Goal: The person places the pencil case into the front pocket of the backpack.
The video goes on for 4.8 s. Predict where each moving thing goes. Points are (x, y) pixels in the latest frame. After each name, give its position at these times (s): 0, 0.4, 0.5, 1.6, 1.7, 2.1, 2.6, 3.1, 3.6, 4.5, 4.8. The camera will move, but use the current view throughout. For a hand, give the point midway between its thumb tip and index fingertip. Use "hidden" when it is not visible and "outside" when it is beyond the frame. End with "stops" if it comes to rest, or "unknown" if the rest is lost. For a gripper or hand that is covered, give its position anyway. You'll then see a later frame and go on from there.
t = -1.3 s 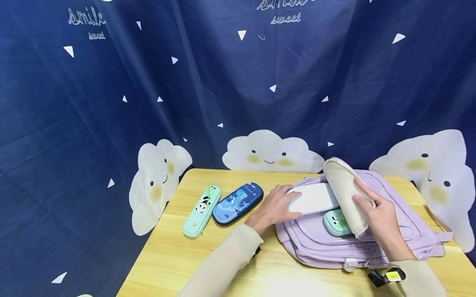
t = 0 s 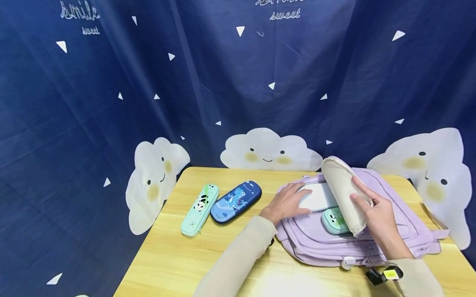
left hand: (311, 202) (304, 203) (302, 203) (296, 202) (299, 202) (308, 200) (318, 197) (321, 196) (316, 196) (285, 193) (269, 194)

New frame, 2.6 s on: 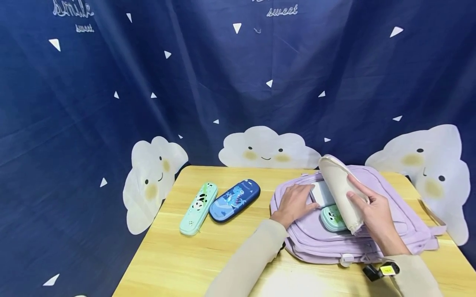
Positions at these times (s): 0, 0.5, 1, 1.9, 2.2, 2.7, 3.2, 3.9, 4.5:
left hand: (316, 195) (320, 194) (315, 194) (284, 191) (267, 192) (246, 197) (240, 200) (244, 199) (237, 205)

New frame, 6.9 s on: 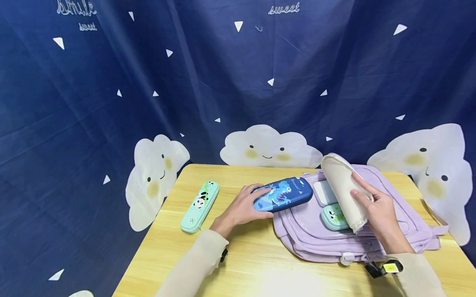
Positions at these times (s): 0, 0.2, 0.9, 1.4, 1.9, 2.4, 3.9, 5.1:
blue dinosaur pencil case: (283, 195) (291, 197) (308, 206) (315, 209) (324, 209) (324, 209) (319, 211) (329, 209)
left hand: (271, 203) (279, 204) (297, 212) (306, 214) (319, 214) (317, 216) (299, 217) (322, 214)

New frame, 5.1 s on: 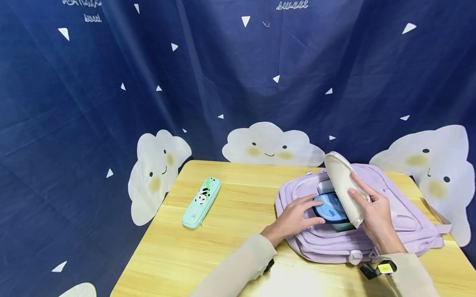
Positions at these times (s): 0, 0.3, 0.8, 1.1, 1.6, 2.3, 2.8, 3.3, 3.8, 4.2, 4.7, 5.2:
mint green panda pencil case: (202, 202) (202, 202) (202, 202) (202, 202) (202, 202) (202, 202) (202, 202) (202, 202) (204, 201) (206, 199) (219, 190) (230, 188)
left hand: (325, 212) (329, 211) (330, 211) (320, 209) (289, 203) (255, 199) (229, 198) (210, 202) (203, 205) (203, 204) (215, 196) (226, 194)

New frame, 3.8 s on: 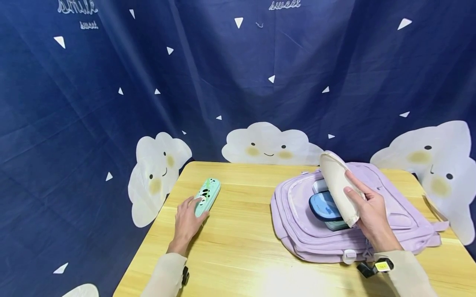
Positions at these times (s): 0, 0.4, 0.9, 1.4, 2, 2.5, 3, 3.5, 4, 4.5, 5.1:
mint green panda pencil case: (203, 202) (205, 200) (218, 191) (229, 189) (247, 186) (260, 183) (276, 183) (295, 183) (303, 184) (303, 184) (312, 185)
left hand: (203, 206) (203, 205) (214, 197) (225, 194) (241, 192) (254, 190) (268, 189) (286, 189) (293, 191) (294, 190) (303, 190)

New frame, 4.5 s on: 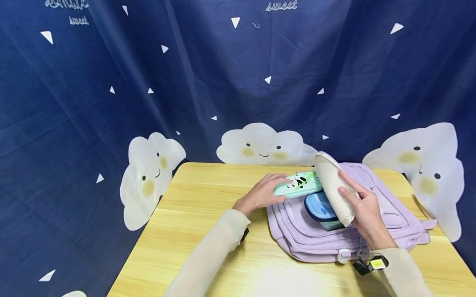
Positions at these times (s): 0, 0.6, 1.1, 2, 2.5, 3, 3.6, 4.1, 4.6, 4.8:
mint green panda pencil case: (299, 185) (307, 185) (310, 185) (299, 187) (298, 187) (299, 187) (307, 185) stops
left hand: (289, 191) (298, 190) (303, 190) (287, 191) (280, 191) (277, 191) (287, 189) (297, 187) (306, 185) (306, 185)

